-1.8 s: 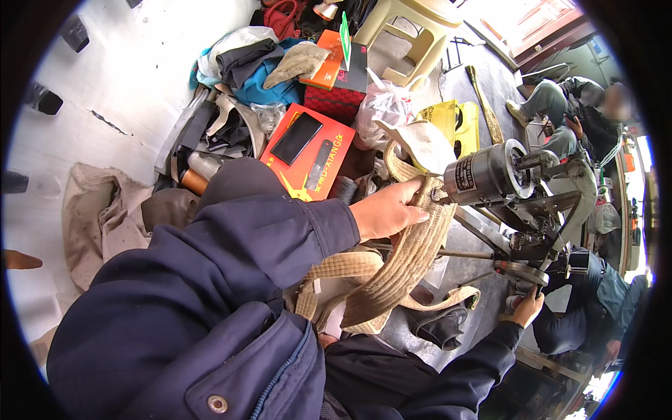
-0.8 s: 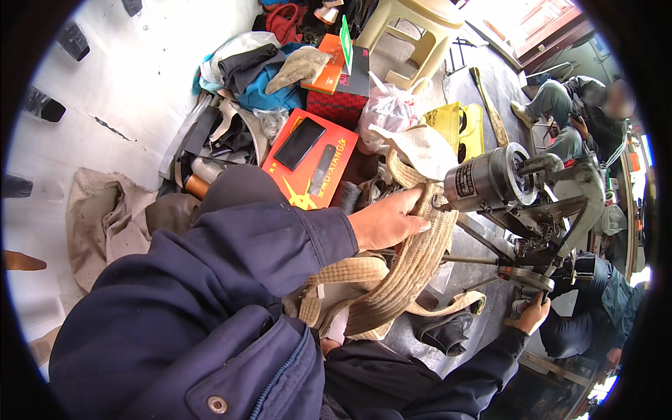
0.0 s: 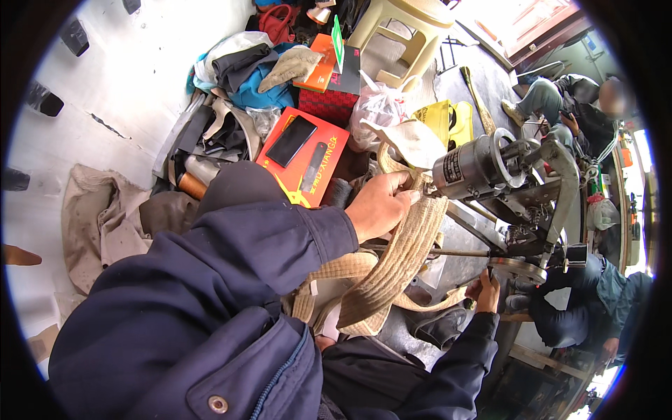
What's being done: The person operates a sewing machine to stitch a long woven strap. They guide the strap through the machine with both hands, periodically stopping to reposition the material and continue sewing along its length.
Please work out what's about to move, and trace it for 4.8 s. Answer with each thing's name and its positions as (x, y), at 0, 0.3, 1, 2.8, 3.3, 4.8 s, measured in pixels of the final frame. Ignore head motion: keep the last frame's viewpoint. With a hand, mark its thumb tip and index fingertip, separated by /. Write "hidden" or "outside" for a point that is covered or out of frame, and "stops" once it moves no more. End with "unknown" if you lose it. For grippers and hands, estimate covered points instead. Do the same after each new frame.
left hand: (418, 195)/(420, 194) (416, 199)/(419, 199) (416, 202)/(415, 203) (417, 174)/(419, 189) (414, 178)/(417, 185) (415, 181)/(417, 189)
right hand: (489, 269)/(481, 278) (535, 278)/(529, 283) (526, 274)/(521, 280) (530, 283)/(526, 287) (515, 274)/(509, 280) (491, 275)/(488, 281)

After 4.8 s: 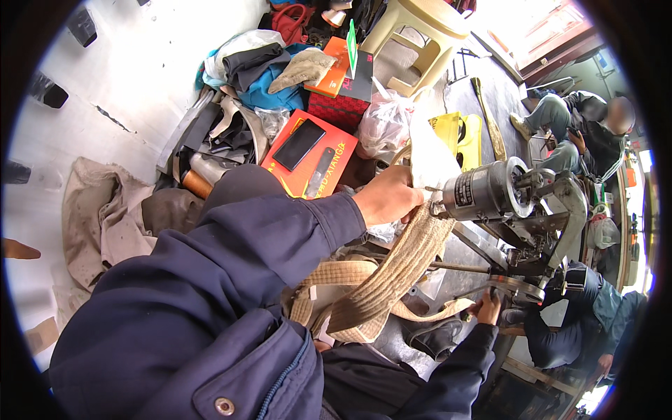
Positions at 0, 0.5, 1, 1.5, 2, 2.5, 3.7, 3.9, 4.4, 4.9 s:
left hand: (423, 196)/(424, 204) (422, 199)/(426, 206) (424, 198)/(428, 206) (424, 199)/(426, 207) (424, 202)/(431, 202) (424, 200)/(428, 204) (411, 161)/(424, 196) (419, 166)/(426, 193) (438, 215)/(428, 187) (420, 212)/(426, 206)
right hand: (490, 290)/(486, 295) (532, 299)/(529, 304) (531, 300)/(526, 307) (487, 286)/(482, 293) (533, 299)/(528, 308) (528, 300)/(524, 306) (495, 288)/(495, 296) (475, 283)/(473, 287) (478, 283)/(475, 287) (512, 290)/(506, 293)

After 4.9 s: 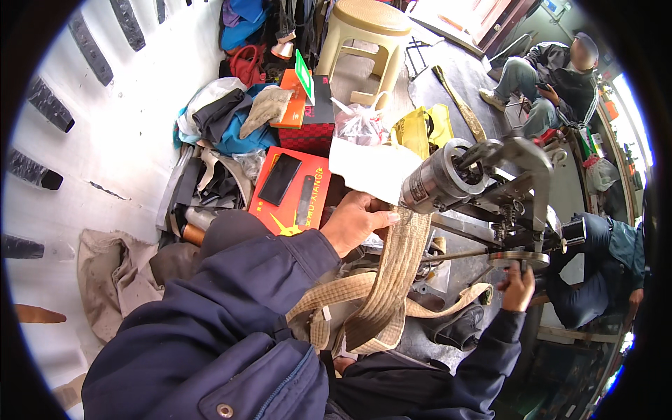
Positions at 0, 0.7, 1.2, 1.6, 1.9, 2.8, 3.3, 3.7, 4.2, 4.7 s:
long beige woven strap: (405, 240) (405, 243) (409, 240) (410, 237) (400, 276) (401, 250) (409, 240) (408, 240) stops
metal sewing machine crank wheel: (519, 258) (521, 258) (528, 260) (535, 261) (537, 265) (534, 271) (525, 262) stops
left hand: (396, 216)/(401, 208) (399, 216)/(403, 211) (394, 192)/(423, 164) (390, 168)/(413, 140) (433, 170)/(435, 147) (410, 164)/(404, 148) (401, 209)/(408, 163) (398, 203)/(397, 182) (389, 199)/(397, 197) (381, 216)/(373, 223)
right hand: (516, 263)/(512, 267) (541, 265)/(538, 274) (544, 264)/(542, 273) (548, 269)/(546, 273) (549, 270)/(548, 273) (546, 274)/(545, 280) (542, 270)/(539, 276) stops

